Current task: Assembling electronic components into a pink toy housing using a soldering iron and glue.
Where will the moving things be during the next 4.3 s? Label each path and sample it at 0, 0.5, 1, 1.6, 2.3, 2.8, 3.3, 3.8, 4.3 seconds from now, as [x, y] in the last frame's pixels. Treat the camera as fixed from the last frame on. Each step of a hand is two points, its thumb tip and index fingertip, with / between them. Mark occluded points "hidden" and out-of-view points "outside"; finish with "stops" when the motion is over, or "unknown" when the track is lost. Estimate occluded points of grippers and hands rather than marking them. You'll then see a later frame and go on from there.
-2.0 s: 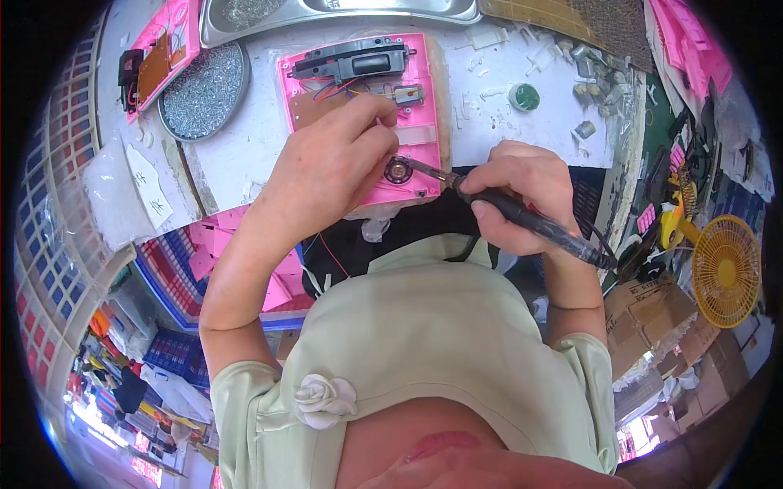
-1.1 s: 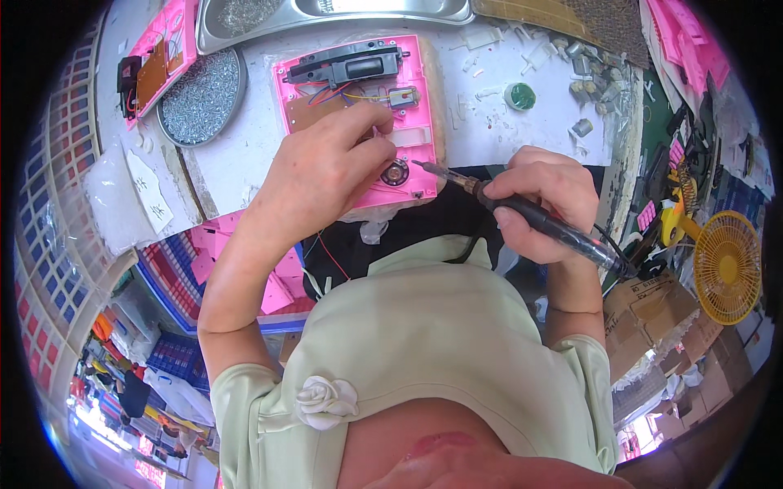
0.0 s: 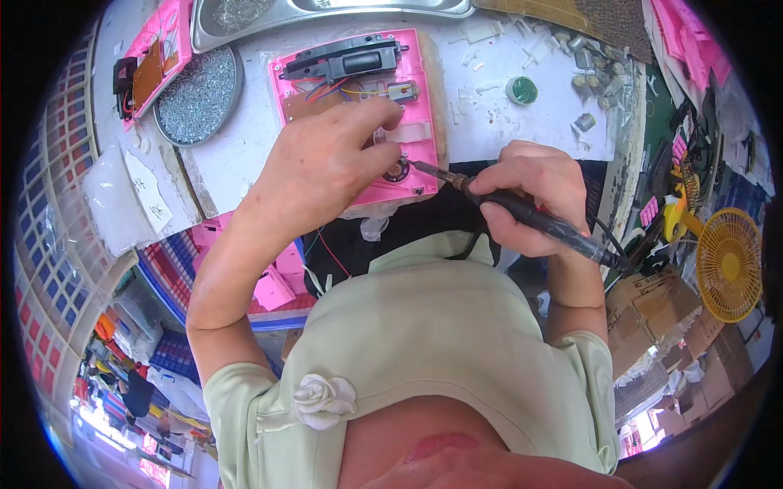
black soldering iron: [515, 207] [517, 208] [681, 241] [686, 196] stops
left hand: [371, 164]/[388, 149] [378, 164]/[395, 150] [373, 165]/[378, 149] [360, 145]/[371, 129] [359, 162]/[372, 139] [357, 164]/[376, 143] [354, 167]/[371, 148] [371, 145]/[385, 114] [373, 123]/[382, 101]
right hand: [487, 204]/[481, 183] [484, 202]/[479, 185] [688, 246]/[690, 242] [694, 225]/[687, 214] [443, 110]/[442, 89] [412, 171]/[421, 156] [412, 180]/[403, 167] [409, 97]/[436, 93] [403, 90]/[429, 88]

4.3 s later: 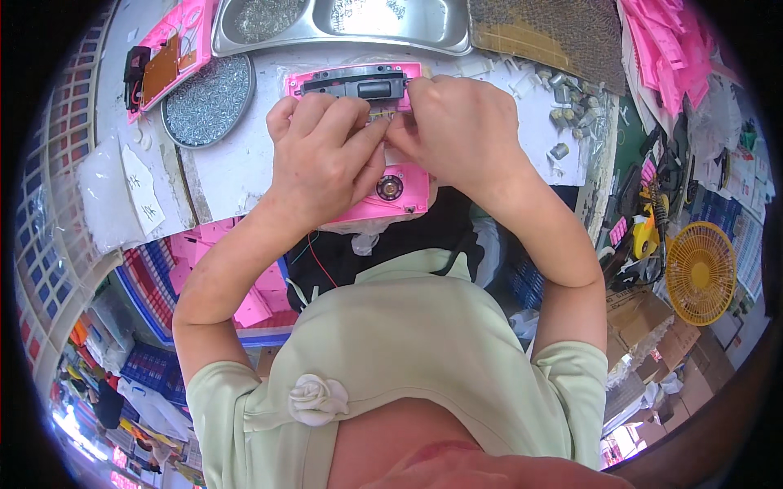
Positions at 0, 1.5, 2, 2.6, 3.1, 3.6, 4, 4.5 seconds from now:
pink plastic back cover: hidden hidden hidden [708, 110] [303, 33] [373, 135] [367, 135] [362, 137]
left hand: [373, 145]/[384, 125] [368, 129]/[381, 109] [355, 133]/[379, 106] [362, 129]/[386, 112] [281, 70]/[263, 12] [353, 170]/[300, 95] [338, 166]/[295, 100] [326, 173]/[295, 128]
right hand: [402, 117]/[425, 117] [398, 125]/[419, 120] [633, 56]/[645, 50] [730, 119]/[736, 110] [637, 40]/outside [423, 189]/[434, 137] [415, 188]/[416, 140] [421, 188]/[417, 137]

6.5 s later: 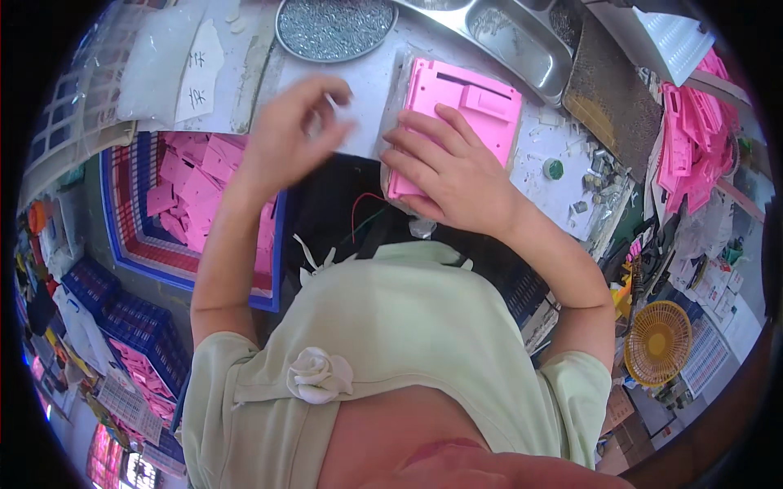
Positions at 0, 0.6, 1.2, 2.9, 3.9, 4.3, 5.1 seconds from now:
left hand: [348, 129]/[343, 97] [324, 28]/[311, 29] [431, 87]/[406, 84] [364, 47]/[346, 70] [317, 24]/[307, 21] [340, 69]/[347, 57] [469, 184]/[475, 178]
right hand: [408, 199]/[387, 158] [360, 25]/[369, 28] [475, 38]/[484, 34] [503, 93]/[518, 88] [513, 152]/[513, 142] [487, 156]/[496, 141] [523, 149]/[526, 139]

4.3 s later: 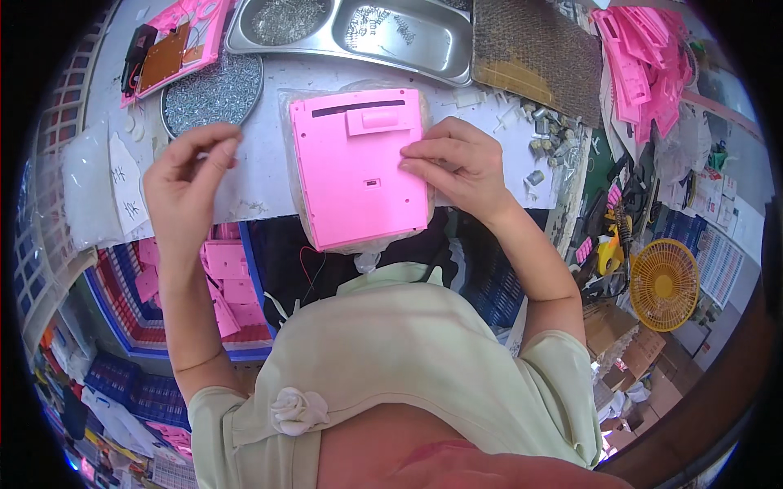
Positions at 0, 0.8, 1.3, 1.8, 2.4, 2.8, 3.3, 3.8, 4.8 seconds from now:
gray electric screwdriver: hidden hidden hidden hidden [599, 176] [585, 134] [595, 265] [524, 326] [572, 211]
left hand: [226, 145]/[229, 129] [394, 205]/[397, 198] [317, 161]/[308, 148] [214, 99]/[200, 116] [354, 188]/[355, 179] [223, 99]/[216, 91] [317, 159]/[302, 158] [358, 197]/[347, 202] [361, 196]/[352, 201]
right hand: [405, 168]/[407, 150] [441, 148]/[440, 136] [506, 95]/[510, 75] unknown

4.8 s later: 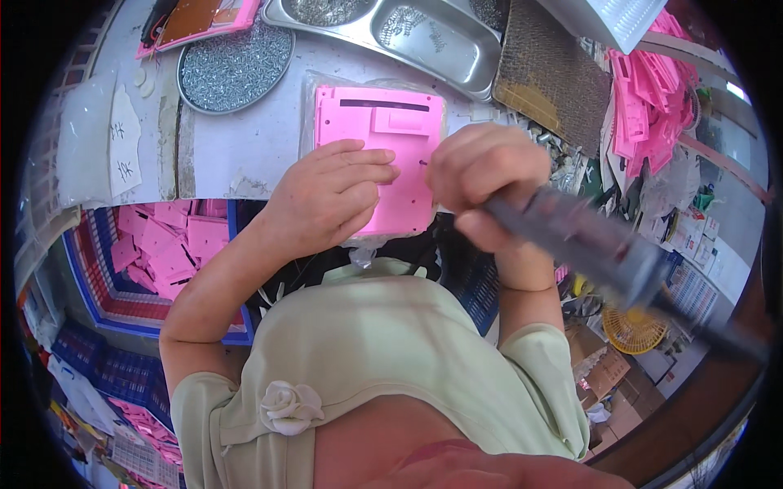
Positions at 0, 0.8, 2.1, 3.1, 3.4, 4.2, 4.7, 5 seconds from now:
gray electric screwdriver: [569, 238] [599, 230] [494, 96] [450, 274] [435, 281] [441, 344] [426, 337] [435, 320]
left hand: [370, 195]/[361, 198] [366, 194]/[368, 185] [269, 102]/[249, 113] [252, 77]/[242, 73] [248, 68]/[237, 56] [322, 225]/[322, 208] [321, 208]/[345, 188] [317, 206]/[345, 185]
right hand: [449, 225]/[477, 194] [556, 310]/[542, 221] [307, 120]/[355, 100] [324, 284]/[346, 221] [301, 273]/[313, 249] [362, 354]/[374, 273] [317, 321]/[331, 297] [324, 313]/[329, 286]

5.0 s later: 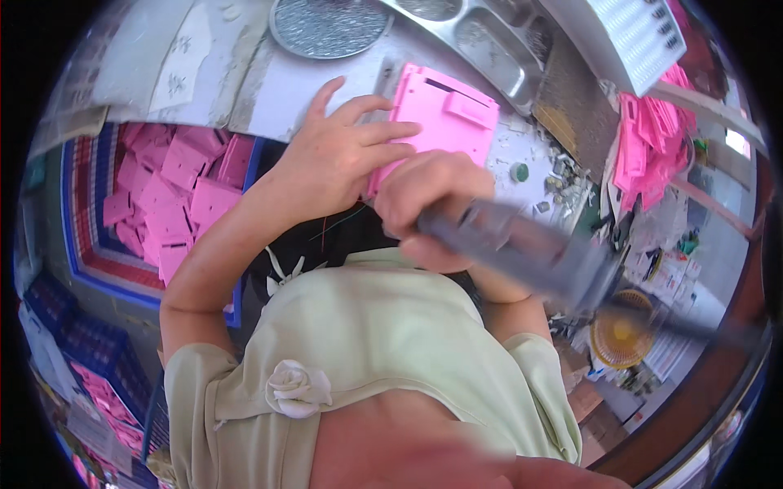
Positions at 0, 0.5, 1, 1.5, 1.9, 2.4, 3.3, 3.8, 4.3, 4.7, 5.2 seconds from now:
pink toy housing with electronics: [431, 147] [431, 147] [431, 147] [431, 147] [431, 147] [431, 149] [228, 188] [428, 157] [426, 139] stops
pink plastic back cover: [431, 142] [431, 142] [431, 142] [431, 142] [431, 142] [430, 144] [224, 188] [428, 153] [426, 134] stops
gray electric screwdriver: [514, 247] [595, 249] [609, 259] [566, 271] [624, 251] [596, 171] [663, 201] [663, 217] [657, 206] [640, 189] [605, 175]
left hand: [371, 166]/[402, 151] [407, 175]/[434, 171] [412, 172]/[431, 171] [413, 174]/[431, 173] [401, 177]/[428, 171] [452, 124]/[459, 95] [186, 196]/[161, 176] [451, 124]/[469, 101] [448, 108]/[473, 89] [428, 186]/[469, 140] [436, 183]/[469, 140]
right hand: [401, 240]/[415, 211] [531, 232]/[537, 208] [553, 263]/[544, 225] [495, 257]/[505, 242] [587, 252]/[571, 220] [526, 162]/[525, 131] [635, 202]/[636, 157] [631, 210]/[637, 170] [615, 199]/[614, 153] [597, 174]/[598, 138] [539, 139]/[548, 132]

